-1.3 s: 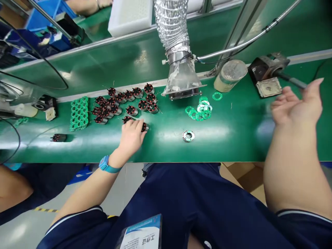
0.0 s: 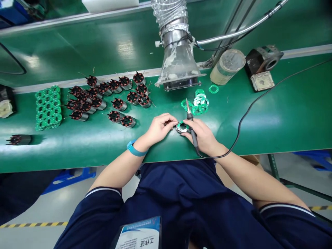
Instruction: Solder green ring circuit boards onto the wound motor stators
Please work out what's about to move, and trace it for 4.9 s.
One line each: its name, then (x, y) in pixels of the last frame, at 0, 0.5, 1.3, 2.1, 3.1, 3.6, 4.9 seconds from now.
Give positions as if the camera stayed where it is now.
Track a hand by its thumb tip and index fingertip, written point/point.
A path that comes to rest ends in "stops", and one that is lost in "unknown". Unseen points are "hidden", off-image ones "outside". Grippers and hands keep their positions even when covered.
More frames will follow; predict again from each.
soldering iron: (192, 129) (213, 141) (211, 142) (195, 129) (195, 131) (196, 134) (208, 145)
left hand: (178, 123)/(178, 125) (179, 124)/(177, 126) (179, 124)/(177, 126) (180, 121)/(174, 126) (175, 126)/(180, 126) (172, 135)/(174, 133) (172, 126)/(173, 130)
right hand: (183, 134)/(182, 122) (201, 139)/(203, 124) (198, 138)/(197, 125) (183, 132)/(181, 122) (181, 132)/(182, 124) (180, 137)/(183, 124) (194, 141)/(191, 131)

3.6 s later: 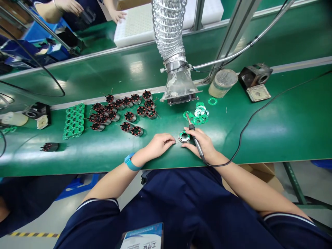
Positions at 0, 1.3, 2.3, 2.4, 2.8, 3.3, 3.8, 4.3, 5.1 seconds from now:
soldering iron: (197, 141) (206, 151) (207, 148) (208, 144) (191, 137) (192, 138) (193, 140) (193, 140) (203, 146)
left hand: (175, 143)/(177, 141) (175, 135)/(176, 138) (174, 135)/(175, 140) (174, 136)/(175, 140) (175, 136)/(175, 138) (179, 136)/(174, 138) (175, 137)/(179, 137) stops
right hand: (183, 145)/(184, 133) (194, 147)/(190, 138) (195, 145)/(192, 133) (194, 140)/(195, 125) (183, 141)/(179, 131) (182, 140)/(180, 132) (182, 140)/(181, 131) (181, 142)/(182, 130) (192, 148)/(190, 131)

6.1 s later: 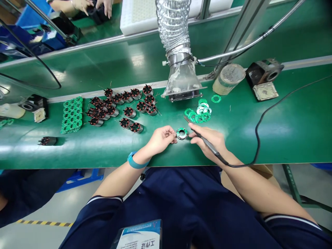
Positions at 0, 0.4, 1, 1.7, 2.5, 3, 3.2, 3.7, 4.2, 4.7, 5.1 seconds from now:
soldering iron: (207, 144) (194, 135) (194, 135) (206, 134) (212, 134) (227, 126) (224, 119) (217, 119) (210, 130) (201, 134) (201, 133)
stator with green ring board: (182, 134) (182, 134) (181, 133) (183, 133) (183, 133) (183, 133) (183, 133) (145, 84) (126, 73) (114, 79) (114, 79)
wound motor stator: (151, 110) (151, 110) (151, 110) (151, 110) (151, 110) (151, 110) (151, 110) (151, 110) (151, 110) (150, 111) (165, 129)
green ring circuit board: hidden hidden hidden hidden hidden hidden hidden (208, 116) (198, 126) (192, 132) (192, 131)
left hand: (177, 136)/(175, 136) (178, 134)/(176, 138) (176, 138)/(179, 135) (165, 124)/(166, 129) (181, 125)/(212, 154) (188, 132)/(187, 143) (189, 137)/(174, 134) (153, 91)/(148, 81) (131, 77)/(127, 69) (156, 123)/(152, 113) (168, 142)/(165, 128)
right hand: (189, 141)/(187, 127) (183, 137)/(179, 128) (181, 138)/(181, 127) (195, 129)/(195, 120) (191, 137)/(203, 118) (215, 120)/(216, 114) (211, 116)/(216, 109) (206, 121)/(209, 111) (198, 131)/(200, 122) (192, 136)/(191, 129) (193, 136)/(191, 129)

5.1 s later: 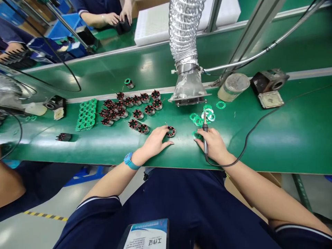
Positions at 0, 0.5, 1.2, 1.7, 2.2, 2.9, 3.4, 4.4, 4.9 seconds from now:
soldering iron: (205, 137) (207, 137) (208, 136) (235, 147) (231, 150) (227, 150) (226, 151) (226, 147) (212, 137)
wound motor stator: (171, 131) (177, 132) (179, 133) (184, 137) (187, 135) (188, 135) (188, 135) (189, 136) (187, 139)
left hand: (173, 145)/(171, 131) (176, 135)/(175, 126) (184, 139)/(181, 128) (187, 141)/(189, 138) (189, 140)/(193, 134) (190, 140)/(194, 134) (191, 140)/(194, 134) (193, 142)/(195, 133) (190, 144)/(191, 133)
right hand: (197, 140)/(196, 133) (199, 139)/(197, 133) (199, 138)/(198, 129) (230, 151)/(231, 130) (218, 143)/(216, 141) (212, 144)/(210, 141) (212, 145)/(210, 141) (214, 144)/(218, 131) (200, 136)/(204, 131)

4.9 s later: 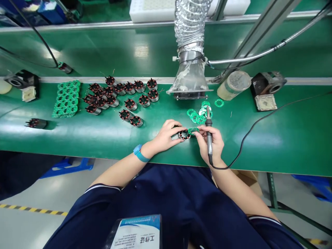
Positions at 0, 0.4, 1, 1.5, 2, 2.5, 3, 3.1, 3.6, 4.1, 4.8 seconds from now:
soldering iron: (209, 135) (199, 132) (195, 134) (196, 134) (198, 133) (196, 136) (192, 136) (192, 136) (193, 137) (196, 138) (194, 134)
green ring circuit board: (193, 131) (187, 130) stops
left hand: (185, 141)/(187, 130) (188, 142)/(184, 130) (186, 138)/(181, 125) (186, 137)/(181, 126) (188, 138)/(185, 128) (181, 143)/(180, 122) (186, 139)/(184, 122) (186, 139)/(184, 123) (187, 140)/(184, 127) (183, 125)/(179, 130) (182, 128)/(183, 131)
right hand: (196, 133)/(201, 128) (191, 130)/(189, 124) (185, 134)/(185, 127) (186, 135)/(186, 130) (187, 136)/(187, 127) (184, 139)/(187, 130) (185, 138)/(182, 132) (185, 138)/(182, 132) (185, 139)/(182, 135) (183, 142)/(188, 131) (184, 139)/(184, 127)

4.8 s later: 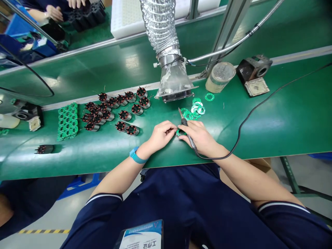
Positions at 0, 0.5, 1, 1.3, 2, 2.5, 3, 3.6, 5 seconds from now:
soldering iron: (188, 133) (203, 137) (207, 142) (208, 144) (186, 132) (190, 132) (194, 138) (189, 144) (208, 150)
left hand: (176, 130)/(177, 131) (176, 131)/(174, 132) (176, 131)/(174, 133) (176, 131)/(174, 133) (177, 130)/(172, 135) (176, 133)/(175, 133) (175, 138)/(176, 136) stops
right hand: (179, 139)/(178, 128) (189, 136)/(191, 120) (191, 139)/(187, 134) (192, 139)/(187, 134) (180, 137)/(176, 129) (181, 137)/(180, 128) (182, 139)/(181, 129) (183, 146)/(175, 139) (196, 146)/(191, 137)

